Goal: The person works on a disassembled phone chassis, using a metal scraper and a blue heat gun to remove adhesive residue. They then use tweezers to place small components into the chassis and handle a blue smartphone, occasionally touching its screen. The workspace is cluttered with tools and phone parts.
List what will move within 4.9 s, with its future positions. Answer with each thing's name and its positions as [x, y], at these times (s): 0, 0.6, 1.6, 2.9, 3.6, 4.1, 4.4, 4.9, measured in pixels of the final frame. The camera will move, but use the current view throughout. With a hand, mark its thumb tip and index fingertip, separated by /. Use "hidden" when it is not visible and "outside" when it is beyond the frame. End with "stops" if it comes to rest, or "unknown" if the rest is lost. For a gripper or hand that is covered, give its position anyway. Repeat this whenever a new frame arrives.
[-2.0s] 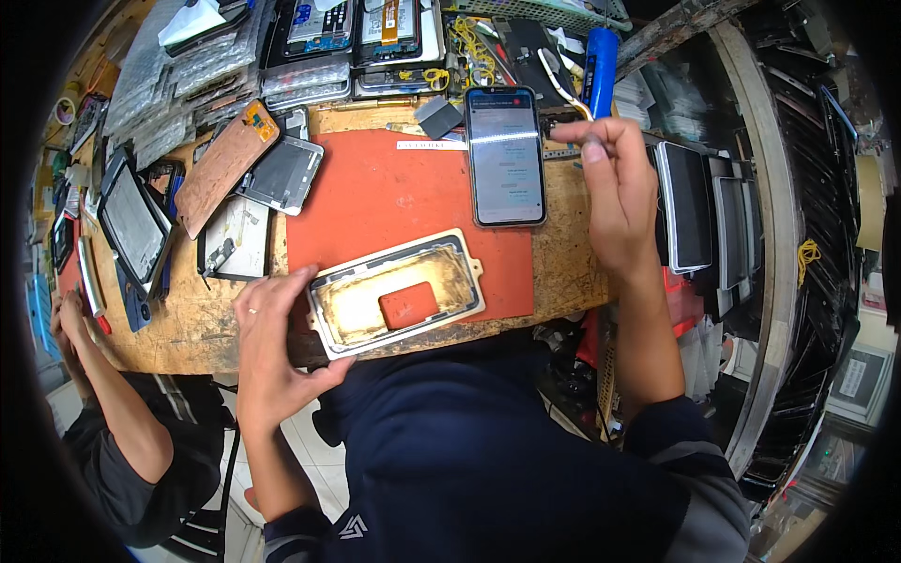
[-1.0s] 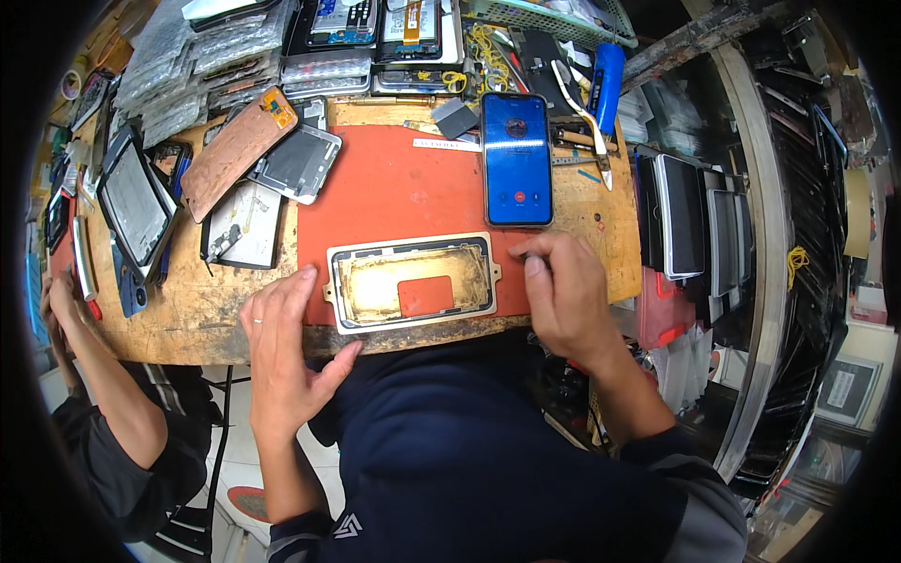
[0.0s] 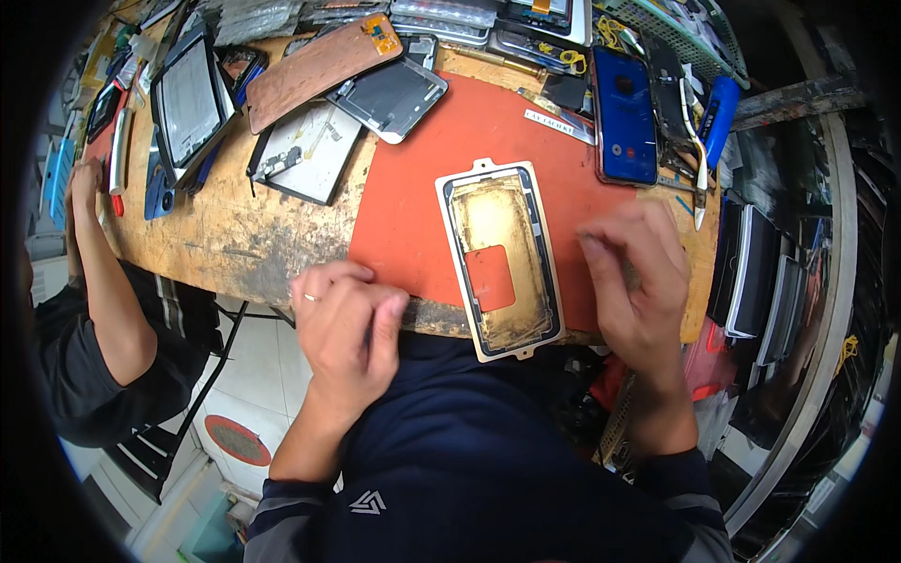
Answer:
left hand: [403, 294]/[395, 300] [453, 356]/[443, 318] [489, 366]/[473, 292] [489, 370]/[452, 292] [446, 331]/[430, 302] [490, 360]/[424, 264] [482, 357]/[451, 255] [478, 354]/[455, 255]
right hand: [589, 242]/[591, 233] [474, 195]/[469, 182] [480, 195]/[470, 178] [480, 199]/[471, 189] [472, 194]/[467, 183] [473, 245]/[475, 228] [500, 316]/[486, 299] [507, 360]/[509, 352]

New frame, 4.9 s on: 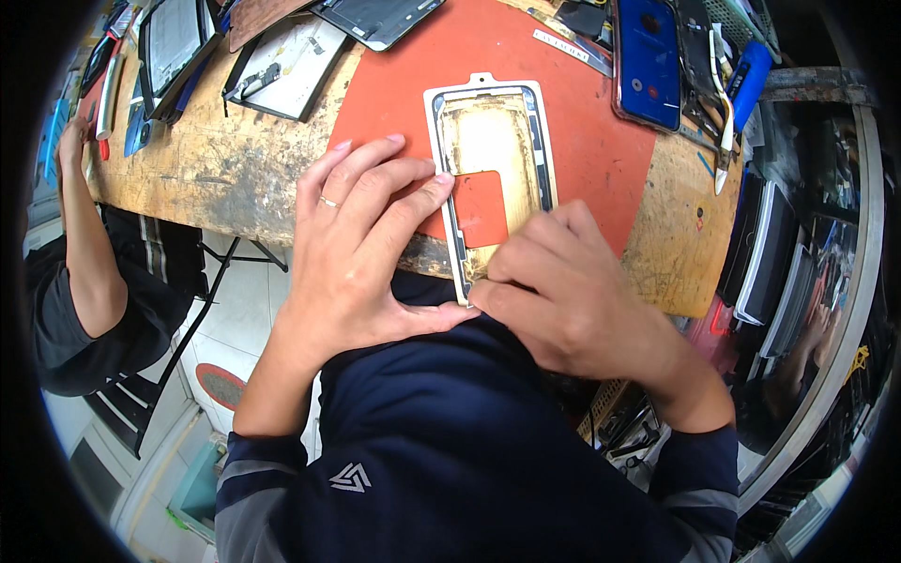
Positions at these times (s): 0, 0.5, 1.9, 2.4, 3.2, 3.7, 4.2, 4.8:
left hand: [463, 302]/[443, 184] [449, 294]/[450, 173] [487, 381]/[474, 376] [427, 316]/[449, 301] [428, 322]/[438, 292] [362, 258]/[378, 246] [368, 202]/[356, 180] [452, 204]/[451, 130]
right hand: [495, 311]/[498, 302] [542, 285]/[528, 289] [610, 245]/[618, 220] [552, 258]/[559, 216] [551, 260]/[557, 221] stops

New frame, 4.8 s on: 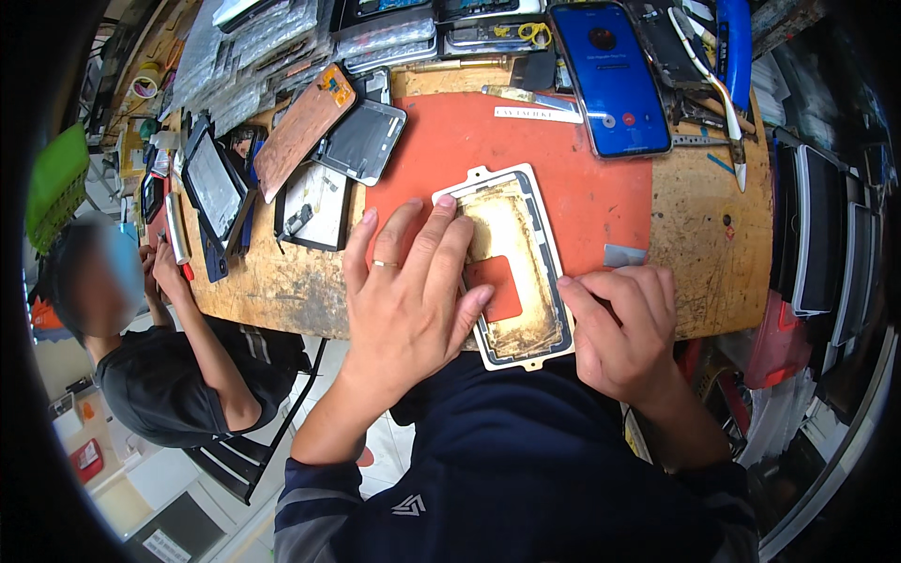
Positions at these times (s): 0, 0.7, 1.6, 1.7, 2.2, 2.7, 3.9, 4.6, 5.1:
blue electric glue remover tool: [735, 49] [735, 49] [735, 49] [735, 49] [735, 49] [731, 18] [674, 227] [680, 214] [678, 214]
left hand: [479, 283]/[459, 223] [508, 247]/[503, 175] [486, 188]/[491, 172] [488, 183]/[495, 166] [347, 238]/[342, 247] [482, 264]/[489, 228] [510, 246]/[510, 188] unknown
right hand: [580, 307]/[568, 282] [567, 314]/[546, 283] [562, 318]/[545, 287] [561, 318]/[546, 285] [693, 237]/[700, 195] [716, 26]/[748, 19] [660, 262]/[652, 202] [670, 254]/[657, 190] [669, 249]/[656, 187]

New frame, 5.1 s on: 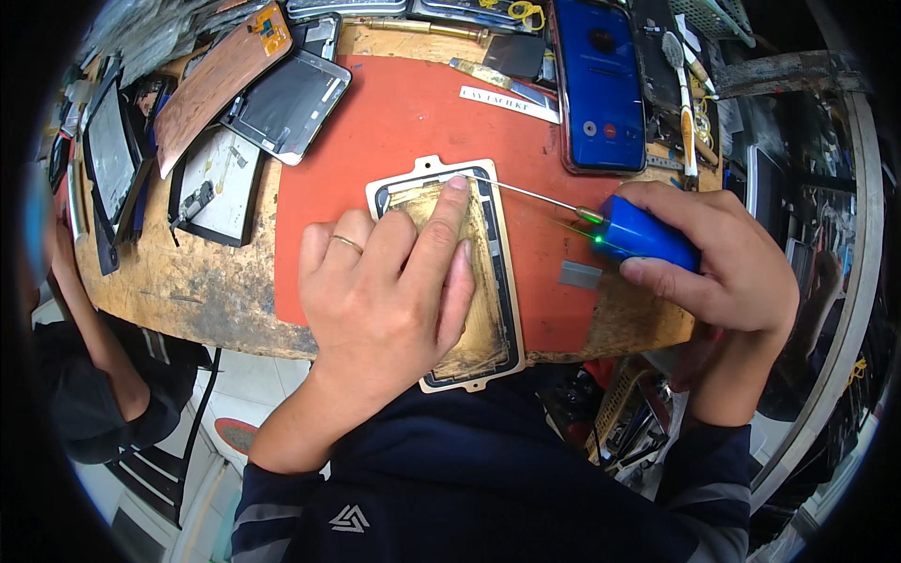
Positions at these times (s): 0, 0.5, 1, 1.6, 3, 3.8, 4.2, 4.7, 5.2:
blue electric glue remover tool: [649, 238] [640, 258] [624, 237] [621, 226] [610, 233] [570, 371] [758, 225] [713, 160] [680, 123]
left hand: [449, 251]/[458, 187] [429, 256]/[417, 205] [432, 253]/[409, 200] [437, 251]/[412, 202] [434, 253]/[412, 209] [391, 312]/[384, 315] [186, 403]/[197, 384] [333, 388]/[341, 378] [395, 388]/[401, 384]
right hand: [634, 272]/[623, 204] [619, 298]/[607, 215] [607, 273]/[594, 197] [606, 271]/[591, 183] [588, 273]/[569, 188] [551, 418]/[538, 340] [766, 186]/[747, 149] [722, 51]/[750, 58] [714, 69]/[729, 79]

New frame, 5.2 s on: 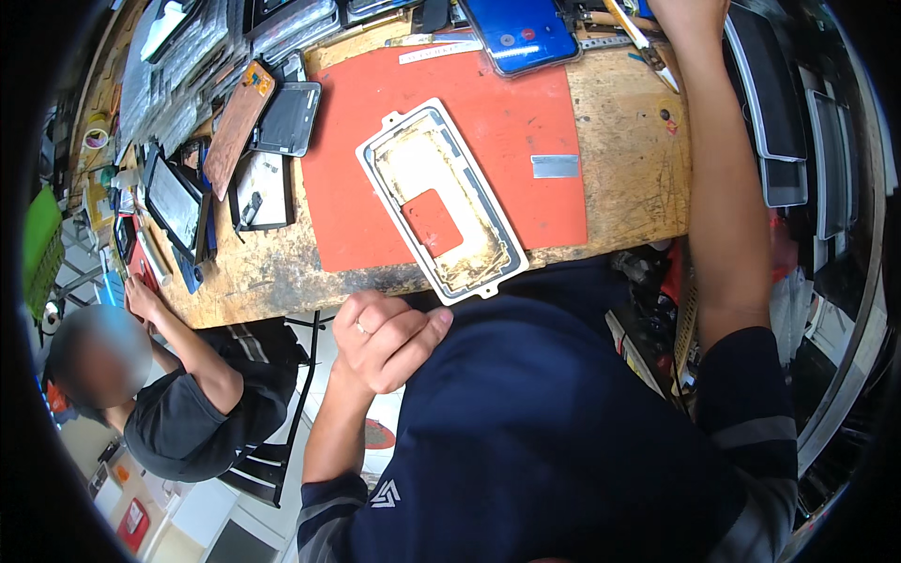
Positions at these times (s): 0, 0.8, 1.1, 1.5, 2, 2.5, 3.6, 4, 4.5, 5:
gold metal mold with phone frame: [442, 201] [442, 201] [442, 201] [450, 199] [434, 204] [443, 203] [429, 217] stops
blue electric glue remover tool: [646, 8] [656, 1] outside outside stops
left hand: [442, 321]/[440, 312] [451, 292]/[448, 259] [419, 274]/[416, 264] [480, 298]/[484, 271] [362, 255]/[365, 255] [393, 207]/[389, 184] [312, 261]/[322, 263] [314, 249]/[321, 256] [299, 246]/[306, 253] outside

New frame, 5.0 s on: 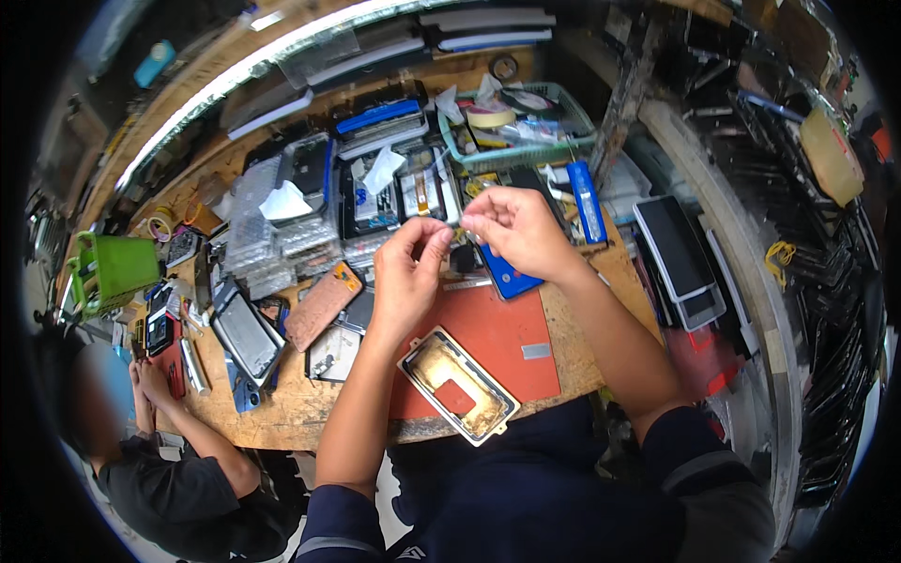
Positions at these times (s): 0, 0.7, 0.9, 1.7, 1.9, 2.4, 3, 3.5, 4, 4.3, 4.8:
clear plastic film piece: [456, 225] [368, 229] [357, 221] [359, 239] [362, 237] [368, 238] [374, 239] hidden hidden hidden hidden
white toothbrush with blade end: [565, 244] [565, 244] [539, 214] [551, 226] [594, 259] stops
black phone screen panel: [531, 183] [531, 183] [531, 183] [531, 183] [531, 183] [537, 206] [530, 172] [451, 214] [408, 218] [461, 254] [762, 84]
left hand: [448, 232]/[445, 234] [353, 232]/[350, 223] [341, 229]/[336, 224] [326, 236]/[334, 223] [329, 238]/[337, 225] [337, 238]/[344, 227] [344, 237]/[351, 227] [424, 243]/[426, 251] [410, 249]/[404, 258] [402, 252]/[406, 242] [381, 242]/[382, 229]
right hand: [462, 218]/[463, 218] [568, 171]/[573, 175] [552, 214]/[559, 204] [545, 221]/[550, 210] [559, 203]/[566, 198] [555, 201]/[572, 193] [559, 175]/[557, 173] [498, 217]/[485, 212] [488, 215]/[478, 228] [463, 271]/[459, 289] [731, 77]/[747, 82]

